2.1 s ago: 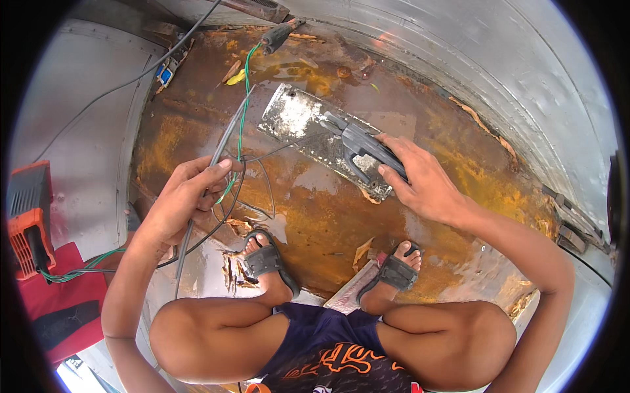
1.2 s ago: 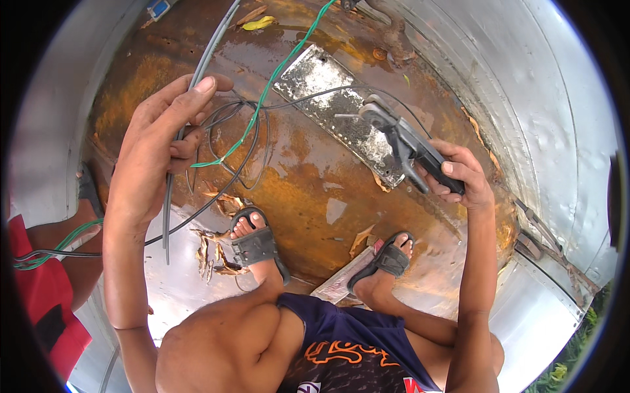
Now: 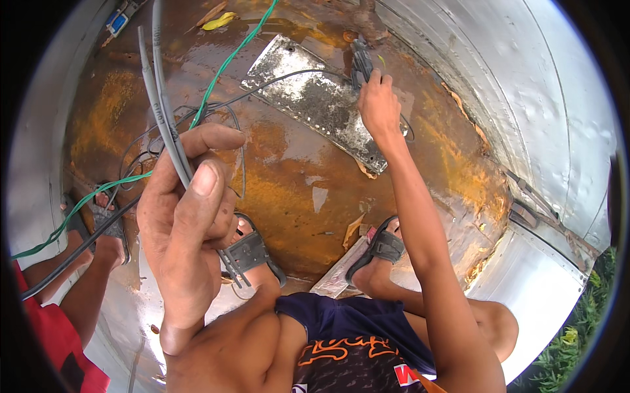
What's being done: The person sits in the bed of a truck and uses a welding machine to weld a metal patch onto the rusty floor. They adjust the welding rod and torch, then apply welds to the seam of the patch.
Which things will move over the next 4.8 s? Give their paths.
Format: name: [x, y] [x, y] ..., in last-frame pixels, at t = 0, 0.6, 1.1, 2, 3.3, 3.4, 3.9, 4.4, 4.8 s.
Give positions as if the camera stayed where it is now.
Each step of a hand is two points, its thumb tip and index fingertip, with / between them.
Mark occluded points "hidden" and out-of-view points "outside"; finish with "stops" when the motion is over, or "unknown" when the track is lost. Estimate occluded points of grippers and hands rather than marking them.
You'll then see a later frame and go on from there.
bunch of grey welding rods: [179, 157] [196, 156] [202, 157] [208, 156] hidden hidden [225, 151] [229, 156] [228, 155]
left hand: [204, 158]/[226, 134] [227, 163]/[244, 139] [234, 160]/[251, 140] [242, 165]/[257, 143] unknown

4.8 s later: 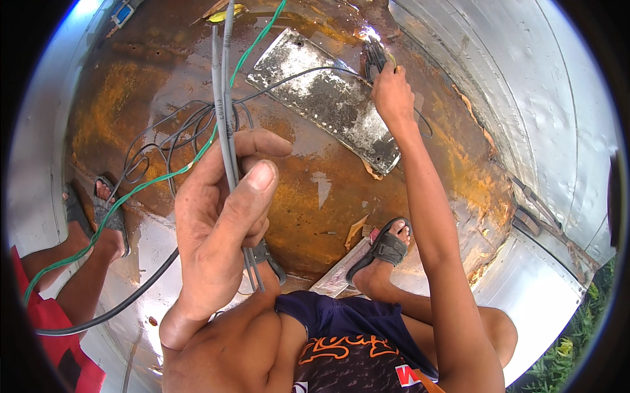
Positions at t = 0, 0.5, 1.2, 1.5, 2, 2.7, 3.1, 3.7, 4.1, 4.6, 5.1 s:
black electrode holder: [375, 60] [378, 59] [363, 52] [367, 54] [361, 62] [433, 106] [429, 96] [413, 68] [420, 51] [434, 44] [417, 37]
bunch of grey welding rods: [228, 157] [234, 158] [233, 147] [236, 144] [243, 137] [255, 136] [234, 148] hidden hidden hidden hidden
left hand: [264, 162]/[280, 146] [267, 162]/[283, 147] [271, 165]/[286, 147] [272, 167]/[286, 149] [278, 161]/[291, 144] [271, 136]/[296, 135] [277, 149]/[285, 139] unknown
right hand: [381, 83]/[389, 72] [381, 81]/[390, 70] [369, 78]/[377, 56] [373, 81]/[380, 61] [375, 87]/[382, 65] [447, 103]/[425, 108] [441, 87]/[419, 97] [420, 45]/[404, 55] [435, 27]/[411, 35] [447, 24]/[420, 31] [431, 15]/[404, 20]

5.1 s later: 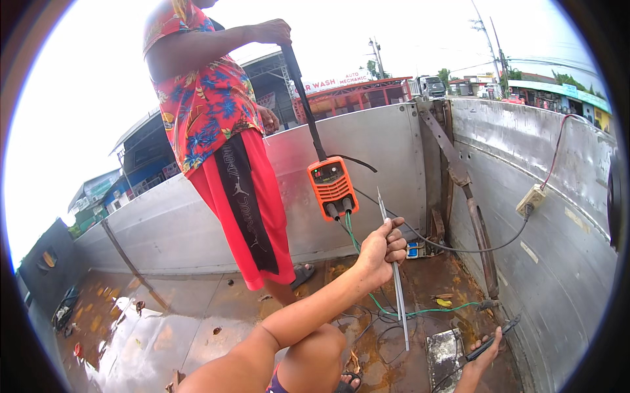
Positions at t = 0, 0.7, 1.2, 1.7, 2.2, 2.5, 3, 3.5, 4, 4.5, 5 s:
black electrode holder: [493, 339] [494, 332] [493, 334] [491, 335] [490, 335] [488, 337] [499, 335] [490, 330] [526, 345] [524, 346] [520, 340]
bunch of grey welding rods: [395, 265] [426, 305] [434, 296] [441, 296] [438, 299] [426, 308] [433, 320] [444, 323] [435, 320] [426, 295] [433, 283]
single grey welding rod: hidden hidden hidden hidden hidden hidden hidden [473, 322] [486, 329] [481, 301] [477, 287]
left hand: [395, 224]/[409, 228] [443, 273]/[446, 280] [446, 273]/[449, 281] [451, 277]/[452, 287] [450, 277]/[450, 283] [448, 280]/[449, 289] [459, 303]/[455, 307] [466, 317]/[460, 316] [459, 321]/[451, 323] [457, 279]/[457, 283] [456, 267]/[460, 270]
right hand: [501, 328]/[493, 332] [507, 319]/[496, 323] [506, 321]/[496, 325] [505, 323]/[493, 327] [503, 323]/[491, 328] [503, 325]/[492, 329] [493, 320]/[495, 323] [483, 315]/[482, 320] [530, 329]/[527, 328] [530, 331]/[525, 326] [523, 325]/[517, 323]

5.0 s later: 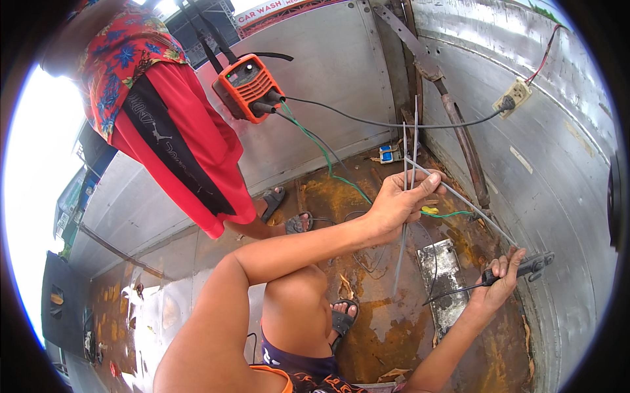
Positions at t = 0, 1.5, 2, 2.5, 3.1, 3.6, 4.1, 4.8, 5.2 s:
black electrode holder: [520, 268] [500, 239] [493, 242] [497, 244] [492, 242] [492, 245] [519, 262] [537, 267] [517, 259]
bunch of grey welding rods: [407, 196] [370, 184] [375, 188] [375, 187] [374, 184] [376, 183] [385, 182] [398, 230] [385, 191]
single grey welding rod: [465, 201] [436, 155] [441, 162] [446, 168] [440, 167] [440, 164] [509, 146] [503, 151] [499, 154]
left hand: [434, 175]/[439, 179] [369, 122]/[381, 128] [378, 128]/[388, 134] [382, 130]/[390, 136] [379, 124]/[388, 130] [378, 122]/[386, 129] [402, 150]/[412, 165] [424, 234]/[414, 234] [397, 196]/[389, 212]
right hand: [522, 251]/[515, 246] [482, 249]/[487, 261] [501, 264]/[472, 250] [509, 270]/[475, 254] [494, 269]/[472, 253] [489, 276]/[471, 256] [528, 281]/[509, 249] [533, 277]/[532, 244] [524, 277]/[510, 251]

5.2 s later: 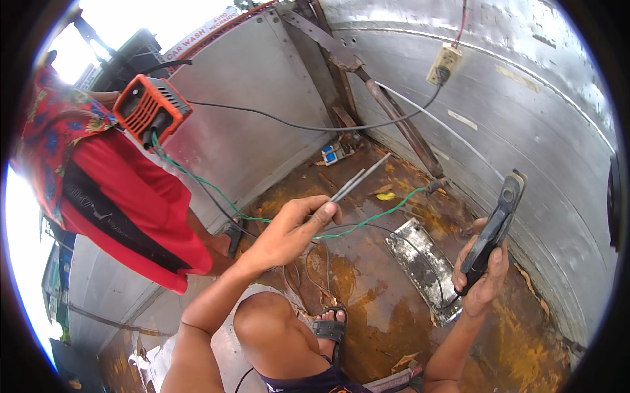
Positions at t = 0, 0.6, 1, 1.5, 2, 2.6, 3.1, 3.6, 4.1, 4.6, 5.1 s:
black electrode holder: [494, 229] [543, 308] [460, 323] [408, 269] [412, 260] [411, 250] [406, 257] [405, 254] [412, 252] [411, 260] [411, 253]
bunch of grey welding rods: [330, 203] [359, 238] [355, 244] [346, 248] [366, 254] [367, 262] [367, 261] [377, 261] stops
single grey welding rod: [445, 126] [535, 142] [460, 254] [420, 235] [426, 236] [425, 230] [423, 236] [420, 231] [425, 232] [426, 236] [419, 224]
left hand: [343, 205]/[341, 223] [367, 231]/[370, 241] [362, 234]/[370, 241] [354, 225]/[361, 228] [376, 250]/[379, 252] [376, 259]/[378, 264] [377, 260]/[379, 264] [383, 264]/[384, 270] stops
right hand: [506, 247]/[484, 221] [538, 328]/[539, 293] [455, 333]/[453, 326] [398, 281]/[411, 277] [402, 266]/[416, 266] [405, 257]/[411, 262] [401, 264]/[410, 268] [398, 263]/[408, 263] [407, 258]/[416, 261] [405, 266]/[415, 266] [406, 263]/[418, 260]

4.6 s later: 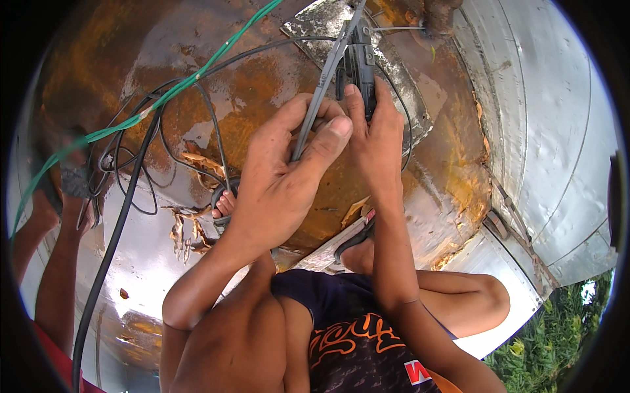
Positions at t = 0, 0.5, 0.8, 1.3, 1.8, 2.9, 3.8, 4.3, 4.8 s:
black electrode holder: [358, 69] [370, 61] [373, 66] [381, 83] [377, 92] [360, 58] [358, 60] [367, 55] [385, 53]
bunch of grey welding rods: [312, 110] [325, 112] [320, 112] [335, 114] [340, 116] [320, 112] [322, 112] stops
single grey welding rod: [399, 28] [396, 4] [400, 20] [405, 33] [402, 39] [390, 24] [392, 25] [396, 24] [405, 24]
left hand: [344, 123]/[339, 131] [359, 127]/[351, 138] [353, 126]/[346, 138] [369, 128]/[358, 138] [374, 131]/[361, 141] [353, 124]/[351, 124] [354, 123]/[347, 137] stops
right hand: [353, 87]/[365, 81] [368, 88]/[382, 74] [372, 90]/[385, 77] [379, 100]/[391, 88] [374, 112]/[387, 97] [353, 76]/[365, 79] [352, 76]/[367, 75] [360, 73]/[368, 78] [374, 70]/[374, 76]

